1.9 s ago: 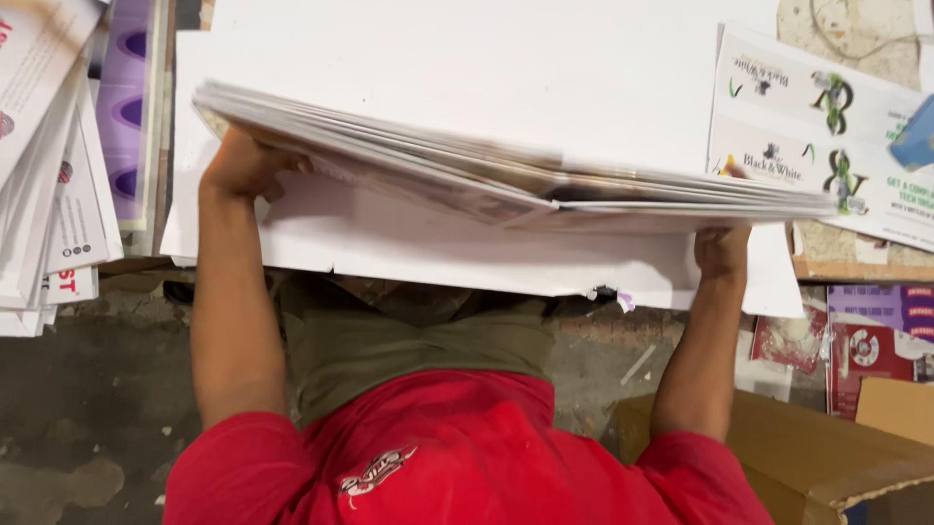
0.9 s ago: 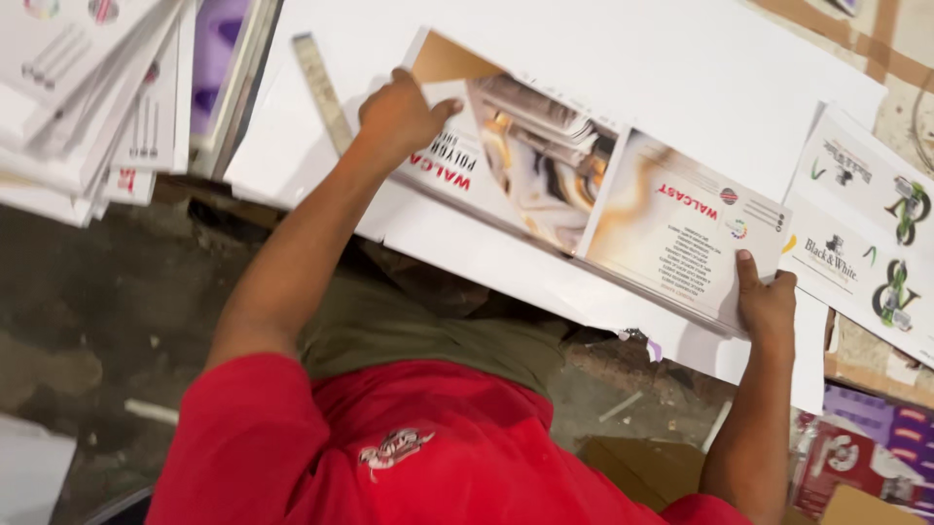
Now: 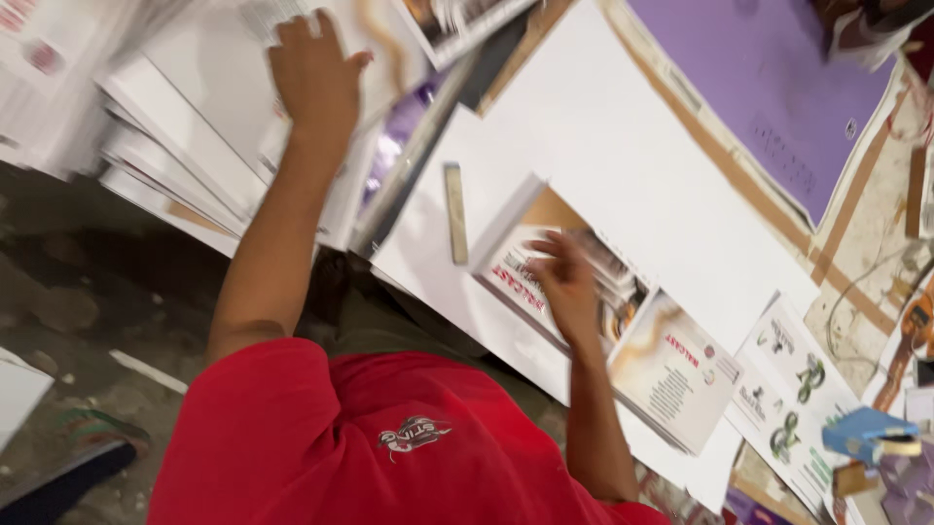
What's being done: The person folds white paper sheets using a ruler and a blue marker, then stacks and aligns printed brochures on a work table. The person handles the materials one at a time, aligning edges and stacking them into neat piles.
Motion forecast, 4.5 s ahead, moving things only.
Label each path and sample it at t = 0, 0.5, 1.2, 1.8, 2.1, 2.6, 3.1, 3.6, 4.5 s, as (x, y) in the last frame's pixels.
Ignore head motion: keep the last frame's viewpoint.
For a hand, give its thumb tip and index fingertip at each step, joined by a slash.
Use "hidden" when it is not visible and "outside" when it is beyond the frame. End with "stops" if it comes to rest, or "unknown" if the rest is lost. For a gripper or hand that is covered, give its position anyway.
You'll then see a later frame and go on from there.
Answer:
bundle of printed Walcast brochure covers: (350, 51) (372, 4) outside (388, 10) (430, 25) (561, 174) (694, 336) (688, 355) (660, 332)
left hand: (374, 56)/(323, 10) (300, 9)/outside outside/(269, 3) (337, 49)/(328, 5) (391, 81)/(360, 6) (470, 190)/(514, 144) (601, 289)/(652, 268) (623, 327)/(678, 323) (603, 313)/(669, 303)
right hand: (535, 265)/(546, 235) (355, 60)/(392, 48) (339, 76)/(370, 51) (389, 71)/(405, 77) (484, 81)/(454, 78) (555, 205)/(547, 167) (588, 302)/(598, 268) (629, 368)/(652, 390) (660, 411)/(727, 374)

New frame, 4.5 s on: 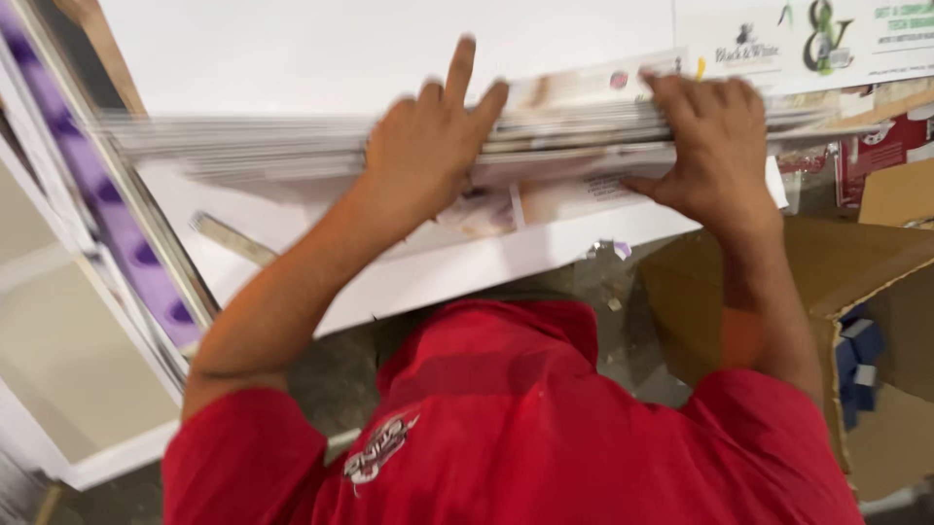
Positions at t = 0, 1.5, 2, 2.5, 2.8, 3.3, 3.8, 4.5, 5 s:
bundle of printed Walcast brochure covers: (504, 141) (459, 107) (472, 93) (492, 83) (494, 46) (507, 113) (496, 112) (507, 107) (501, 163)
left hand: (458, 167)/(499, 87) (449, 149)/(435, 75) (205, 152)/(169, 117) (255, 146)/(182, 46) (248, 89)/(193, 28) (310, 207)/(249, 121) (347, 203)/(303, 122) (232, 177)/(198, 160) (323, 191)/(311, 215)
right hand: (616, 184)/(642, 80) (648, 84)/(689, 34) (690, 55)/(720, 1) (690, 43)/(712, 0) (693, 40)/outside (691, 101)/(712, 38) (636, 108)/(648, 38) (758, 23)/outside (662, 78)/(665, 65)

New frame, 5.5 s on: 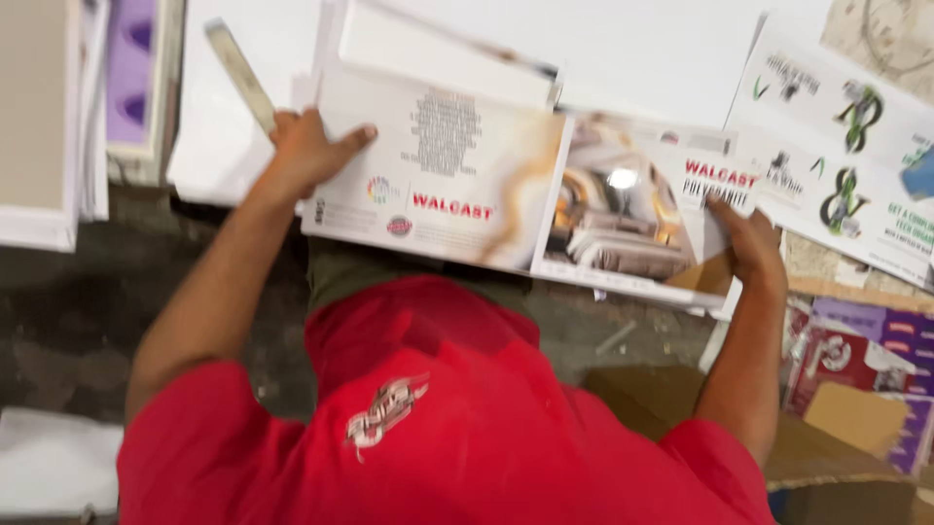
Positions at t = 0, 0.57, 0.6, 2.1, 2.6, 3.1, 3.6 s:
bundle of printed Walcast brochure covers: (547, 190) (540, 194) (539, 195) (592, 100) (566, 108) (562, 100) (562, 118)
left hand: (372, 133)/(324, 131) (352, 133)/(328, 136) (353, 125)/(333, 128) (332, 65)/(319, 5) (341, 71)/(325, 5) (337, 83)/(333, 46) (341, 92)/(331, 53)
right hand: (710, 201)/(718, 199) (725, 212)/(738, 206) (727, 215)/(739, 209) (805, 194)/(804, 177) (768, 178)/(781, 151) (730, 166)/(755, 144) (744, 180)/(783, 146)

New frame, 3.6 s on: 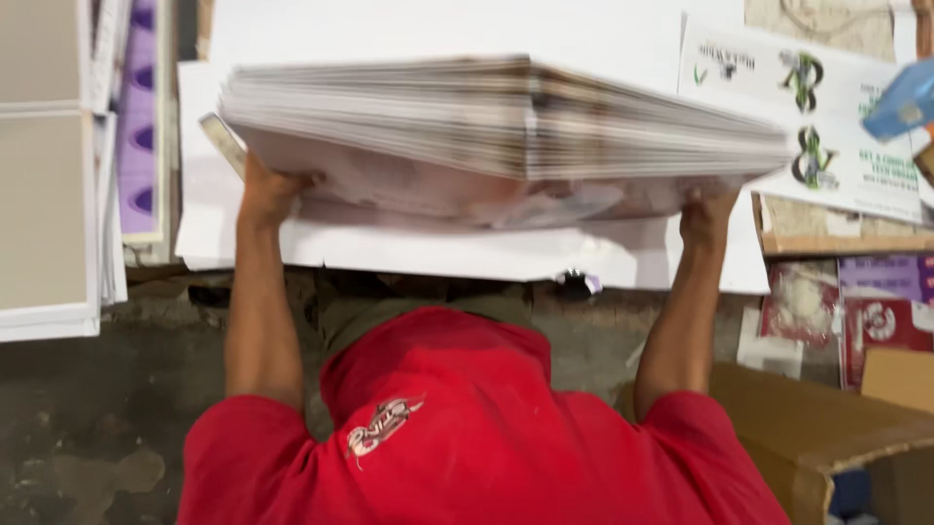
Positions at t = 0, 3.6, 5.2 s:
bundle of printed Walcast brochure covers: (518, 141) (497, 179) (506, 150)
stack of covers with grey board panels: (47, 117) (47, 117) (123, 237)
left hand: (324, 158)/(312, 129) (450, 128)/(443, 118) (30, 262)/(49, 293)
right hand: (694, 160)/(722, 124) (516, 173)/(544, 129) (523, 151)/(549, 106)

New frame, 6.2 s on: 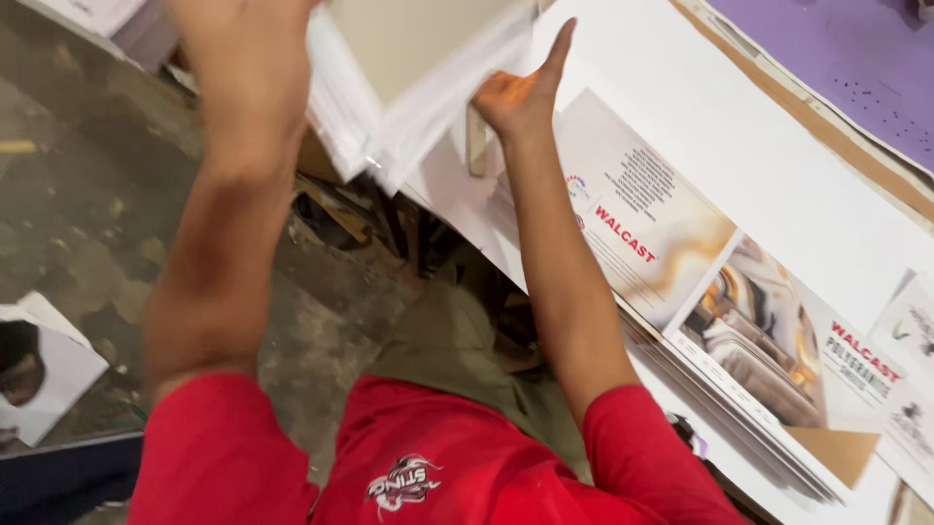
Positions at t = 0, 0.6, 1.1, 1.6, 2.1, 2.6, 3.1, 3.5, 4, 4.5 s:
stack of covers with grey board panels: (416, 58) (461, 76) (738, 242) (649, 295) (655, 293) (667, 295) (671, 317) (738, 298) (677, 335) (711, 301)
left hand: outside (254, 229)/(179, 115) (464, 142)/(405, 10) (550, 152)/(514, 113) (559, 137)/(504, 127) (580, 120)/(525, 128) (580, 136)/(555, 145) (552, 131)/(571, 78) (515, 158)/(525, 117) (525, 156)/(536, 120)
right hand: (583, 13)/(478, 25) (764, 45)/outside (843, 355)/outside (697, 507)/(699, 511) (862, 427)/(852, 447) (866, 468)/(861, 465) (830, 483)/(843, 455) (884, 517)/(918, 495) (924, 480)/(925, 469) (918, 456)/(906, 460)

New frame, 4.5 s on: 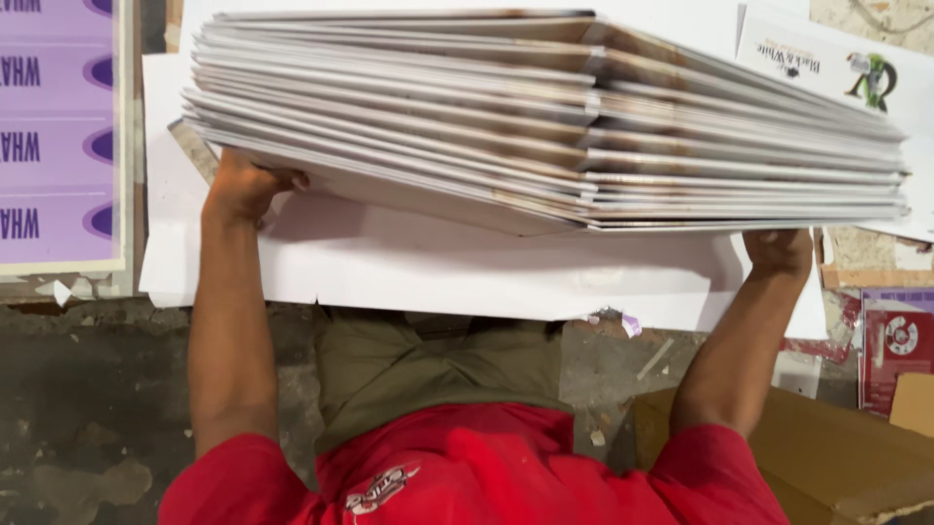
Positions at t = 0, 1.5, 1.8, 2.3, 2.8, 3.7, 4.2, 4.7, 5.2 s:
stack of covers with grey board panels: (569, 153) (574, 201) (576, 184) (110, 140) outside outside outside outside outside
left hand: (294, 154)/(280, 104) (349, 167)/(351, 167) (330, 179)/(311, 163) outside outside outside outside (22, 349)/(16, 346) (385, 248)/(378, 241)
right hand: (789, 182)/(781, 192) (753, 201)/(758, 204) (799, 153)/(822, 145) outside outside outside outside (354, 171)/(354, 128) (537, 219)/(536, 190)

